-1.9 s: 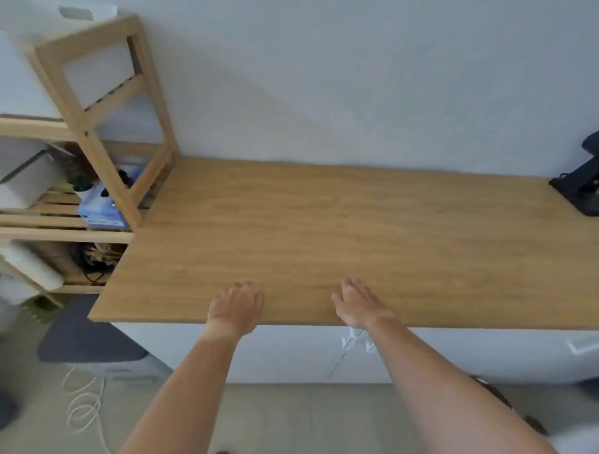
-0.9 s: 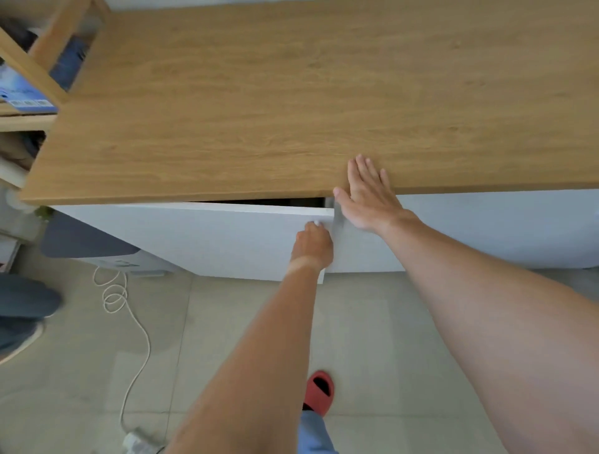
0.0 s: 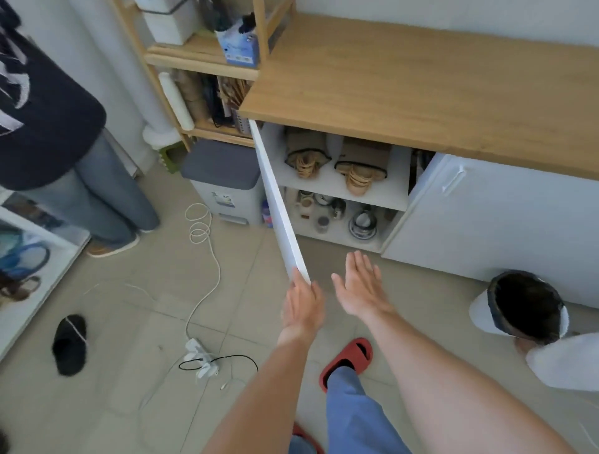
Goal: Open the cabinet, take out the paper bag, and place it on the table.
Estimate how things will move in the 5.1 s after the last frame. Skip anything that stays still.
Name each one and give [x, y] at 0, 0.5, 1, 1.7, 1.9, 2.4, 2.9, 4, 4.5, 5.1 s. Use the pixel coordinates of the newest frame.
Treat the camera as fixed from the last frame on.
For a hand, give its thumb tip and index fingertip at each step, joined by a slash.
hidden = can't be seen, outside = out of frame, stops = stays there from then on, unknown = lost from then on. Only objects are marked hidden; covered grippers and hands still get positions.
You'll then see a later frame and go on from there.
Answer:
white cabinet door: [278, 204] [232, 231] [215, 217] stops
clear striped pouch of small paper bags: [306, 147] [306, 147] [306, 147] [306, 147] [306, 147] [303, 144] [299, 167] [320, 102] [328, 56] [328, 34]
left hand: [312, 279]/[304, 270] [178, 318]/[169, 289] [189, 309]/[180, 277] [290, 174]/[280, 168] [290, 158]/[281, 157] [289, 146]/[287, 147] [287, 167]/[284, 176] [294, 118]/[292, 114] [308, 70]/[307, 80] [310, 61]/[306, 59]
right hand: [336, 271]/[353, 250] [253, 290]/[266, 264] [261, 267]/[276, 244] [314, 183]/[325, 172] [312, 160]/[323, 149] [314, 148]/[325, 147] [301, 167]/[316, 172] [325, 129]/[351, 120] [333, 70]/[345, 86] [334, 47]/[346, 64]

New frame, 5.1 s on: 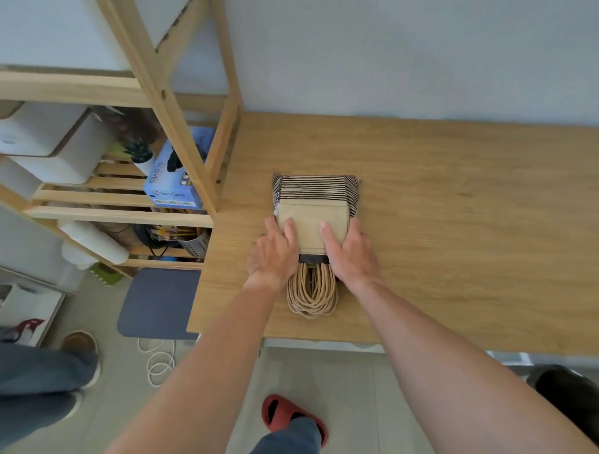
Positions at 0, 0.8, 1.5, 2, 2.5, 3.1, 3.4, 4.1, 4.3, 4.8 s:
striped pouch of wide paper bags: [355, 302] [355, 302] [362, 280] [365, 341] outside outside outside [450, 262] [435, 228] [430, 216]
left hand: [287, 232]/[278, 222] [326, 372]/[314, 371] [339, 283]/[330, 280] [345, 337]/[330, 338] outside/[357, 442] outside outside [417, 266]/[391, 257] [405, 234]/[382, 228] [402, 227]/[376, 222]
right hand: [324, 222]/[341, 227] [398, 383]/[405, 375] [376, 286]/[391, 280] [378, 342]/[397, 332] outside outside outside [477, 281]/[495, 265] [455, 247]/[481, 233] [450, 235]/[478, 224]

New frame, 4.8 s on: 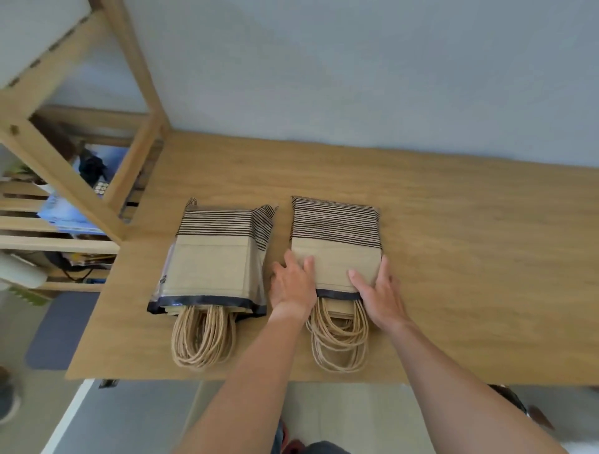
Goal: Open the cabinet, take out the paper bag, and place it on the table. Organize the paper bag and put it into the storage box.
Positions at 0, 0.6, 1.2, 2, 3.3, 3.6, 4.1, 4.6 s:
clear striped pouch of small paper bags: [217, 258] [217, 258] [217, 258] [203, 275] [152, 365] stops
stack of brown paper bags: hidden hidden hidden [196, 330] [238, 391] [289, 379] [273, 335] [230, 328]
left hand: [307, 260]/[287, 253] [245, 309]/[244, 307] [208, 341]/[198, 345] [212, 412]/[203, 405] [210, 410]/[188, 378] [254, 389]/[249, 353] [257, 356]/[249, 330] [218, 335]/[238, 316]
right hand: [350, 269]/[383, 255] [313, 319]/[322, 301] [249, 357]/[258, 307] [219, 316]/[251, 300] [265, 409]/[262, 383] [301, 405]/[296, 380] [278, 357]/[282, 338] [207, 314]/[237, 287]

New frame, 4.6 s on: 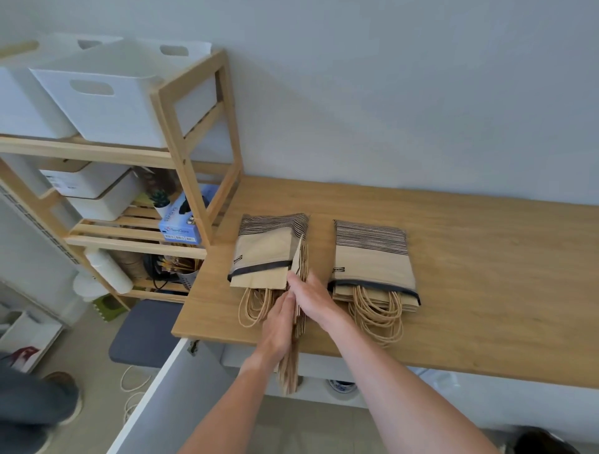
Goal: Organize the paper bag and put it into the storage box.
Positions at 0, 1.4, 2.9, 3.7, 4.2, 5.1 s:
stack of brown paper bags: [297, 290] [307, 314] [309, 316] [314, 318] [317, 317] [309, 298]
left hand: [292, 287]/[301, 286] [312, 306]/[300, 282] [306, 308]/[306, 291] [306, 313]/[297, 293] [287, 369]/[313, 327] [296, 301]/[287, 293]
right hand: [285, 272]/[300, 268] [299, 289]/[299, 290] [318, 281]/[312, 289] [336, 284]/[324, 299] [319, 321]/[316, 307] [349, 272]/[345, 280]

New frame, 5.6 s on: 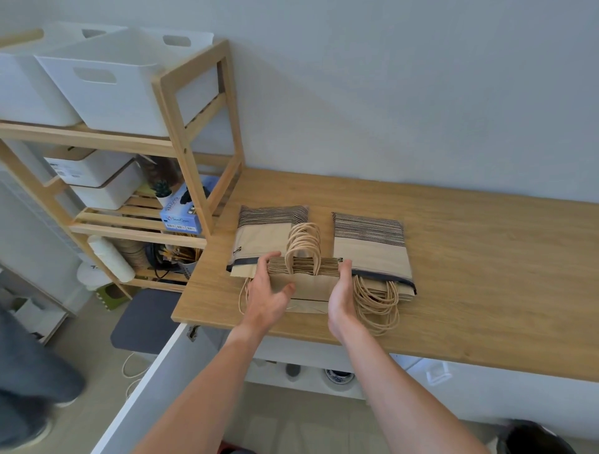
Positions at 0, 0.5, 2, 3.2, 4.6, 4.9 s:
stack of brown paper bags: [305, 284] [302, 286] outside [30, 57] [34, 31] [34, 31]
left hand: [292, 285]/[280, 253] [291, 278]/[292, 254] outside [13, 58]/[29, 56] [31, 17]/[30, 25] [117, 14]/[113, 17]
right hand: [347, 258]/[339, 262] [318, 281]/[310, 263] outside [47, 91]/[58, 78] [57, 12]/outside [127, 8]/outside

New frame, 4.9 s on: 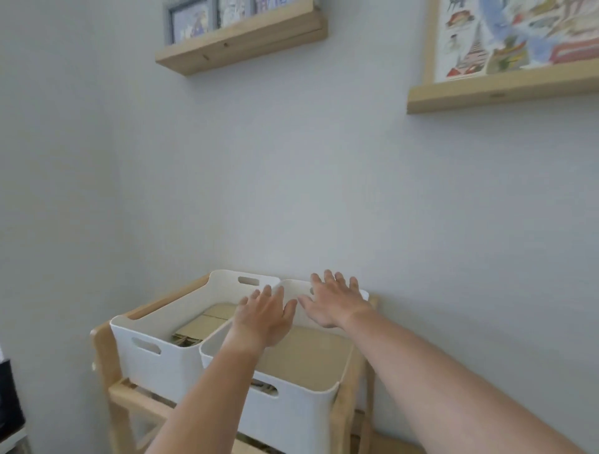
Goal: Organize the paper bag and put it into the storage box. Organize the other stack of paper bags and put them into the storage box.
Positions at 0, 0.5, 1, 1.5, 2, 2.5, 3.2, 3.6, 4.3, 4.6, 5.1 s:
left hand: [290, 298]/[282, 293] outside unknown
right hand: [301, 293]/[315, 275] outside unknown

